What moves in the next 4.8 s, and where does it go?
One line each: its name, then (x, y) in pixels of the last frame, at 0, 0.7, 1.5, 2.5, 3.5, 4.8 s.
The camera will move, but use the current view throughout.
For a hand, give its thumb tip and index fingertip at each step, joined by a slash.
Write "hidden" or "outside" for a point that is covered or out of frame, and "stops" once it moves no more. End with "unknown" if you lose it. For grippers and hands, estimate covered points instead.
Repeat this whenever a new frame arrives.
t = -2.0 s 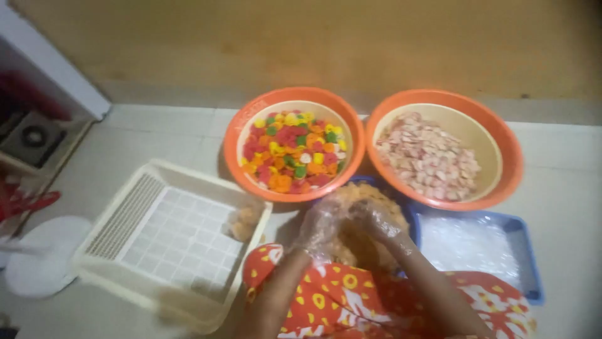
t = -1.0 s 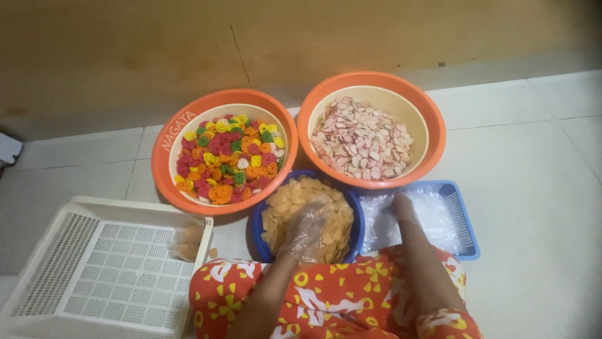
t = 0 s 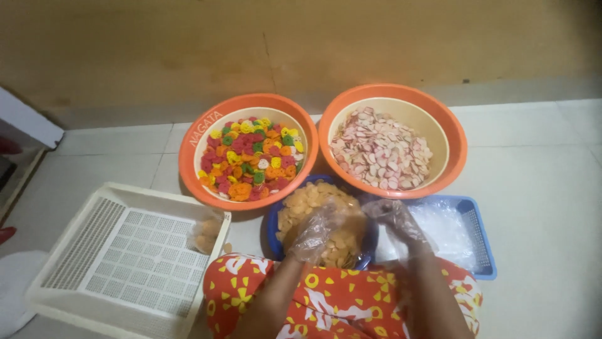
small clear plastic bag: (369, 211) (338, 216) (338, 218) (327, 210) (323, 207) (305, 199)
left hand: (326, 217)/(330, 206) (333, 221)/(327, 212) (325, 222)/(323, 223) (328, 214)/(315, 201) (325, 210)/(322, 205) (300, 195)/(291, 198)
right hand: (364, 218)/(362, 208) (345, 220)/(346, 215) (346, 219)/(344, 209) (339, 212)/(339, 206) (329, 209)/(329, 201) (333, 254)/(319, 240)

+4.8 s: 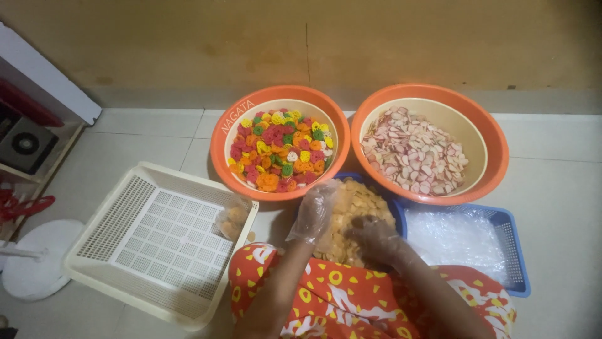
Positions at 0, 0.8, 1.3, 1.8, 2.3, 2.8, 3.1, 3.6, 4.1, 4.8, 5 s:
small clear plastic bag: (331, 195) (337, 196) (343, 193) (345, 196) (340, 195) (332, 194) (334, 196) (341, 194) (338, 196) stops
left hand: (327, 191)/(317, 193) (329, 194)/(324, 189) (336, 193)/(323, 195) (344, 189)/(345, 193) (346, 186)/(342, 185) (327, 195)/(322, 195) (328, 190)/(328, 189) (344, 182)/(339, 190) (339, 195)/(338, 199) (332, 195)/(335, 195) (331, 196)/(335, 193)
right hand: (358, 253)/(343, 238) (358, 203)/(358, 187) (343, 195)/(341, 183) (358, 191)/(356, 187) (354, 195)/(352, 184) (348, 228)/(355, 228) (357, 225)/(366, 231) (349, 202)/(346, 190) (376, 184)/(376, 182) (360, 240)/(361, 228) (354, 227)/(357, 230)

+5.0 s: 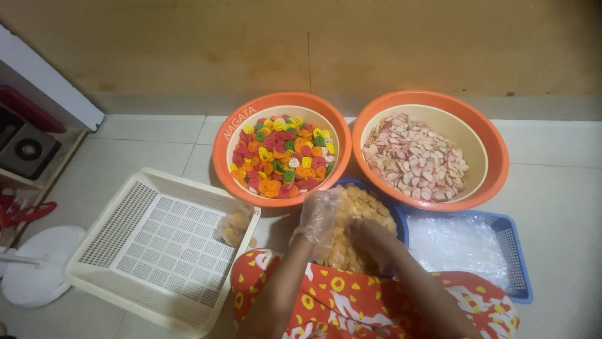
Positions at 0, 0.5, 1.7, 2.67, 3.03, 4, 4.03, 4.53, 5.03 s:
small clear plastic bag: (336, 202) (338, 202) (329, 199) (320, 211) stops
left hand: (333, 202)/(336, 198) (338, 207)/(338, 205) (320, 213)/(324, 209) (325, 228)/(322, 213) (329, 228)/(322, 210) (313, 232)/(325, 217) (315, 232)/(324, 216) (333, 233)/(322, 213) (308, 205)/(317, 208)
right hand: (356, 233)/(358, 236) (360, 212)/(363, 208) (342, 202)/(352, 199) (329, 219)/(332, 206) (327, 219)/(326, 193) (345, 222)/(348, 224) (347, 228)/(348, 224) (344, 189)/(343, 184) (373, 201)/(363, 191)

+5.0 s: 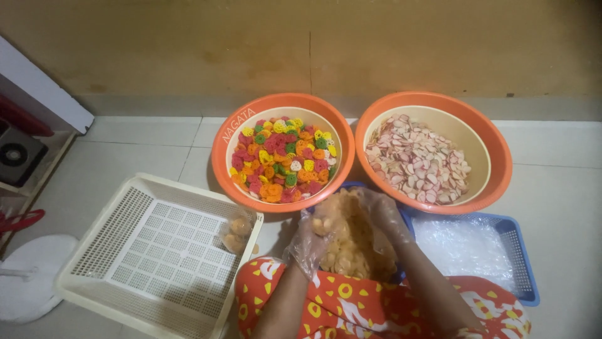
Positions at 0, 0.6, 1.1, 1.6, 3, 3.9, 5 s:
left hand: (309, 210)/(319, 213) (326, 226)/(313, 215) (333, 234)/(318, 218) (334, 234)/(321, 225) (321, 219)/(315, 219) (323, 215)/(320, 216) (307, 213)/(326, 212)
right hand: (374, 204)/(364, 194) (350, 237)/(347, 221) (362, 234)/(367, 230) (365, 206)/(365, 203) (370, 233)/(366, 236) (345, 194)/(347, 194) (358, 253)/(359, 255)

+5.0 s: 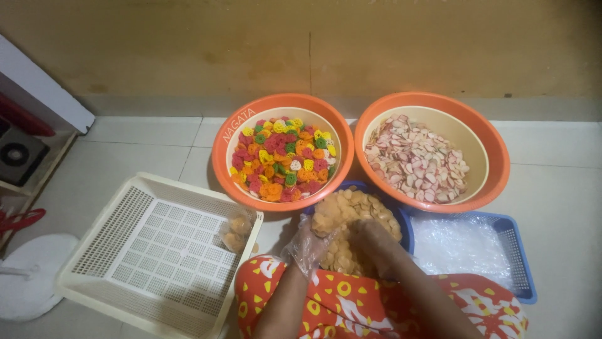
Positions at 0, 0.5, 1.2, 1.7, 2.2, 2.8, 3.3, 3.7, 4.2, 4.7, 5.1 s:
left hand: (307, 210)/(326, 209) (315, 207)/(329, 210) (310, 215)/(321, 210) (323, 219)/(322, 209) (325, 208)/(328, 210) (314, 210)/(331, 210) (312, 214)/(329, 218) (340, 230)/(322, 216) (338, 223)/(321, 213) (314, 214)/(319, 212) (318, 210)/(322, 212)
right hand: (357, 249)/(358, 251) (370, 243)/(375, 244) (346, 202)/(346, 190) (366, 246)/(374, 235) (368, 231)/(369, 233) (358, 199)/(358, 190) (342, 194)/(342, 188) (369, 233)/(372, 240) (340, 239)/(346, 238) (363, 218)/(362, 212) (341, 205)/(338, 196)

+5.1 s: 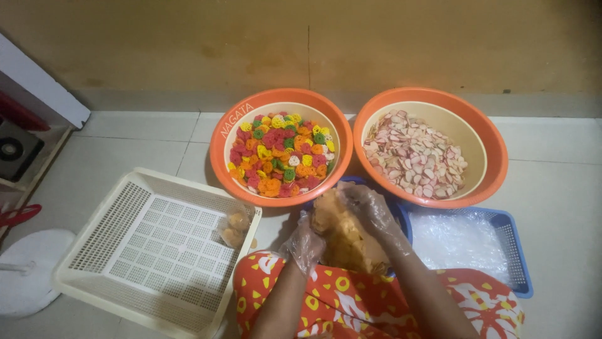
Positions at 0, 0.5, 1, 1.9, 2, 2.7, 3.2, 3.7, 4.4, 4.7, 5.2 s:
left hand: (316, 207)/(321, 208) (311, 206)/(321, 206) (328, 220)/(325, 208) (305, 211)/(322, 204) (306, 211)/(323, 204) (302, 210)/(318, 201) (304, 206)/(315, 202) (302, 211)/(323, 202) (308, 207)/(320, 215) stops
right hand: (339, 202)/(336, 193) (347, 215)/(355, 208) (343, 236)/(344, 241) (359, 206)/(358, 197) (354, 203)/(351, 193) (349, 228)/(356, 227) (370, 238)/(359, 242) (369, 222)/(366, 212) (339, 197)/(336, 186) (341, 196)/(336, 182) (348, 224)/(348, 216)

